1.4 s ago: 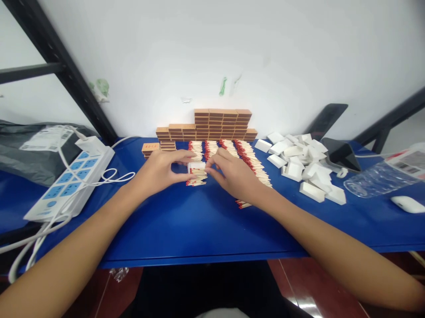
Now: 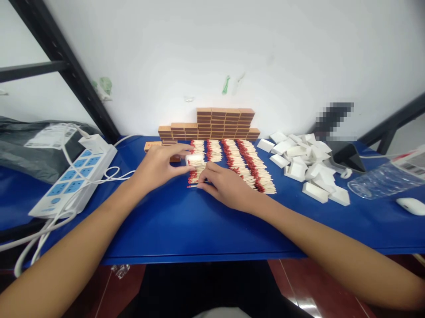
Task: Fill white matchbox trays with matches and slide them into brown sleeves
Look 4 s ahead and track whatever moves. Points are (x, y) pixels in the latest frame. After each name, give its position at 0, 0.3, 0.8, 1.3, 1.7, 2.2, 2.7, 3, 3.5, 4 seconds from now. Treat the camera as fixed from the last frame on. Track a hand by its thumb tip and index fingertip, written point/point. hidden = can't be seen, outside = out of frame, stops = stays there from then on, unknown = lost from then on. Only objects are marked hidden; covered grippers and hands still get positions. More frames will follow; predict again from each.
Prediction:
white matchbox tray: (195, 160) (195, 161) (202, 168) (195, 158) (195, 159) (205, 171) (203, 168) (197, 160) (197, 161) (203, 169)
red-tipped match: (193, 186) (193, 188) (200, 164) hidden hidden hidden hidden hidden hidden hidden
red-tipped match: hidden hidden hidden (195, 184) (195, 188) (204, 167) (201, 166) hidden hidden hidden
red-tipped match: hidden hidden hidden hidden hidden hidden hidden (197, 184) (196, 185) (203, 165)
left hand: (194, 167)/(194, 152) (195, 168)/(194, 151) (202, 179)/(201, 157) (194, 167)/(192, 149) (194, 168)/(193, 150) (203, 181)/(203, 157) (202, 178)/(202, 156) (195, 168)/(194, 150) (197, 169)/(194, 151) (202, 180)/(201, 157)
right hand: (201, 184)/(201, 186) (197, 185)/(198, 187) (208, 164)/(208, 166) (204, 182)/(205, 183) (204, 183)/(205, 186) (212, 167)/(213, 167) (208, 166)/(209, 168) (204, 184)/(199, 184) (201, 184)/(199, 186) (210, 166)/(210, 168)

